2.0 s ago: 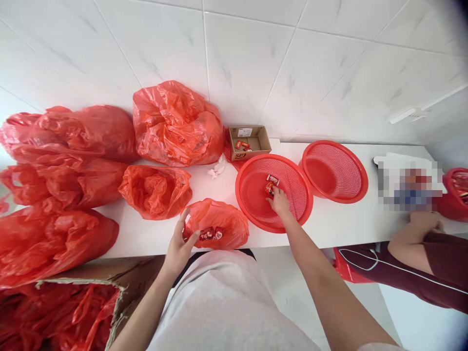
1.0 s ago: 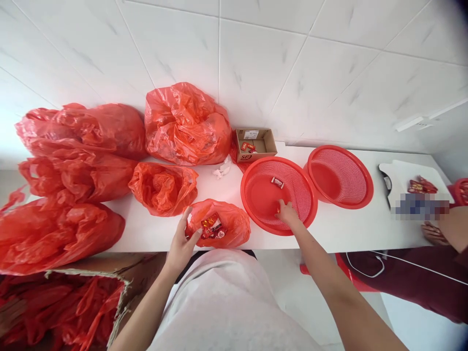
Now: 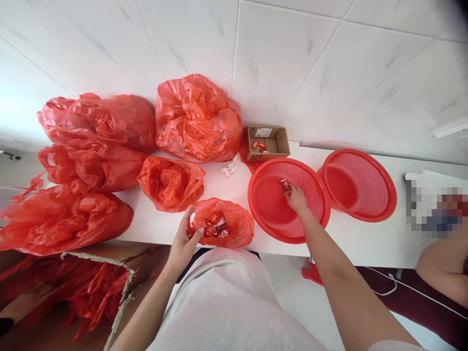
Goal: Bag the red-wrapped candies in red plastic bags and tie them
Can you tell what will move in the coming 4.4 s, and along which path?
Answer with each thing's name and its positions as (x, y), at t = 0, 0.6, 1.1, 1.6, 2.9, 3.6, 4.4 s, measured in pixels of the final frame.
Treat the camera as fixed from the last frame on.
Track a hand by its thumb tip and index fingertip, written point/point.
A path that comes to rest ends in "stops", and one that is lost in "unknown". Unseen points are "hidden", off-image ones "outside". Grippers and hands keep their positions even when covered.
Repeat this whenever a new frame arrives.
small red plastic bag: (222, 223) (222, 226) (218, 227) (214, 232) (194, 273) (204, 262) (221, 222)
red and white candy packet: (286, 185) (279, 186) (241, 213) (225, 223) hidden hidden hidden
left hand: (201, 227)/(192, 207) (198, 227)/(181, 208) (195, 231)/(180, 213) (183, 242)/(185, 243) (199, 250)/(215, 251) (192, 250)/(207, 239) (194, 273)/(206, 272)
right hand: (286, 193)/(289, 185) (273, 193)/(276, 188) (245, 213)/(249, 211) (246, 237)/(245, 219) (221, 275)/(214, 273) (208, 252)/(199, 248) (240, 190)/(242, 197)

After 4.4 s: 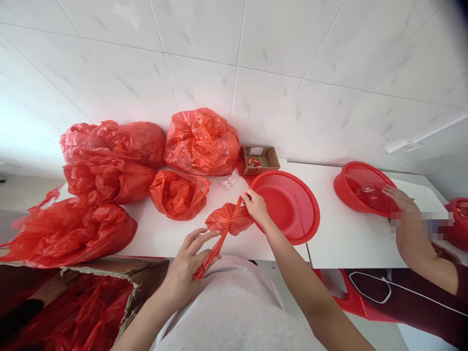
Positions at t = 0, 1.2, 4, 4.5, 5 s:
small red plastic bag: (230, 219) (214, 225) hidden hidden hidden
red plastic mesh basket: (284, 207) (284, 207) (284, 207) (291, 191) (330, 175)
red plastic mesh basket: (366, 190) (366, 190) (366, 190) (356, 162) (324, 181)
left hand: (212, 259)/(221, 260) (213, 240)/(216, 238) (240, 224)/(240, 220) (271, 220)/(261, 211) (291, 215)/(294, 203)
right hand: (242, 193)/(245, 200) (226, 233)/(221, 223) unknown

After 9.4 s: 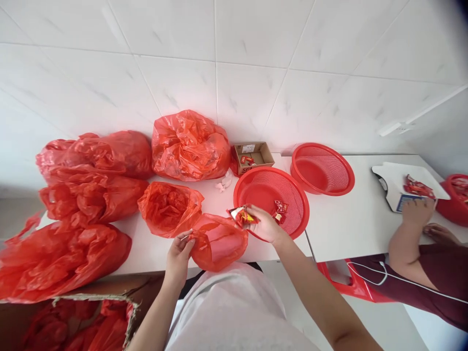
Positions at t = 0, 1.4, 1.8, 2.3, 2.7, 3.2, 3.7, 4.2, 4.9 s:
small red plastic bag: (218, 242) (223, 237) (218, 235) (218, 233) (220, 234) (218, 231) (217, 233) stops
handful of red and yellow candies: (242, 216) (225, 234) (228, 237) (223, 235) (223, 235) (219, 233) (221, 237) (218, 235) (213, 234)
dark red wrapped candies: (272, 225) (272, 225) (272, 225) (271, 224) (263, 217) (198, 233) stops
left hand: (196, 237)/(191, 233) (196, 243)/(204, 229) (190, 231)/(187, 228) (187, 228)/(195, 226) (198, 234)/(199, 240) (198, 235)/(201, 238) (196, 236)/(200, 233) (198, 238)/(201, 237) (214, 247)/(211, 251)
right hand: (247, 207)/(240, 212) (221, 238)/(220, 230) (225, 236)/(226, 227) (266, 220)/(264, 214) (261, 219)/(263, 215) (220, 236)/(218, 225) (214, 234)/(213, 225) (220, 220)/(217, 223) unknown

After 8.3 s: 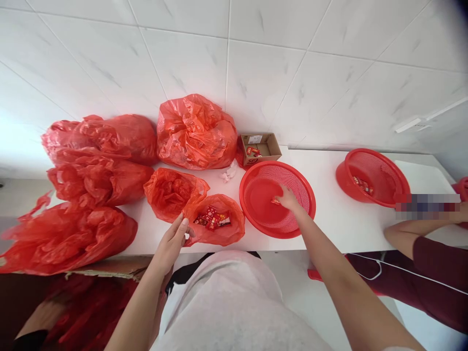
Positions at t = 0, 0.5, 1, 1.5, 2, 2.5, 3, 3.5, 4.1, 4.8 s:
small red plastic bag: (216, 220) (216, 220) (212, 225) (217, 227) (208, 242) (216, 235) (217, 250) (212, 249) (219, 248) (225, 231)
small red and gold candy: (276, 200) (261, 199) hidden hidden hidden hidden hidden hidden hidden hidden
left hand: (189, 219)/(193, 224) (192, 218)/(195, 221) (180, 232)/(177, 233) unknown
right hand: (275, 196)/(276, 186) (257, 205)/(256, 205) (245, 224)/(238, 212) (246, 216)/(249, 203) (255, 235)/(260, 227) (254, 235)/(247, 232) (210, 242)/(201, 229) (220, 242)/(213, 239) (223, 235)/(219, 236) (245, 199)/(246, 204)

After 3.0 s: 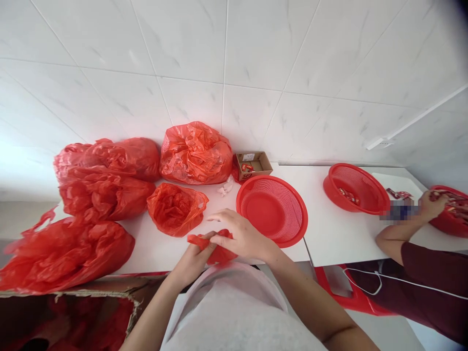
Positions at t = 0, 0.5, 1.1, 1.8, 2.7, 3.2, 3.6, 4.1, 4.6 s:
small red plastic bag: (218, 249) (213, 247) (219, 250) (224, 237) (217, 246) (217, 233) (211, 250) (215, 251) (209, 249)
left hand: (219, 241)/(224, 247) (219, 245)/(224, 248) (210, 241)/(215, 232) (203, 261)/(214, 263) (215, 233)/(215, 246) (215, 243)/(204, 250) (209, 241)/(203, 242) (211, 245)/(214, 241) (196, 249)/(197, 249)
right hand: (212, 240)/(204, 229) (220, 239)/(214, 237) (222, 237)/(219, 238) (241, 208)/(243, 212) (218, 226)/(214, 221) (223, 239)/(218, 232) (215, 250)/(219, 244) (220, 246)/(217, 248) (223, 256)/(222, 259)

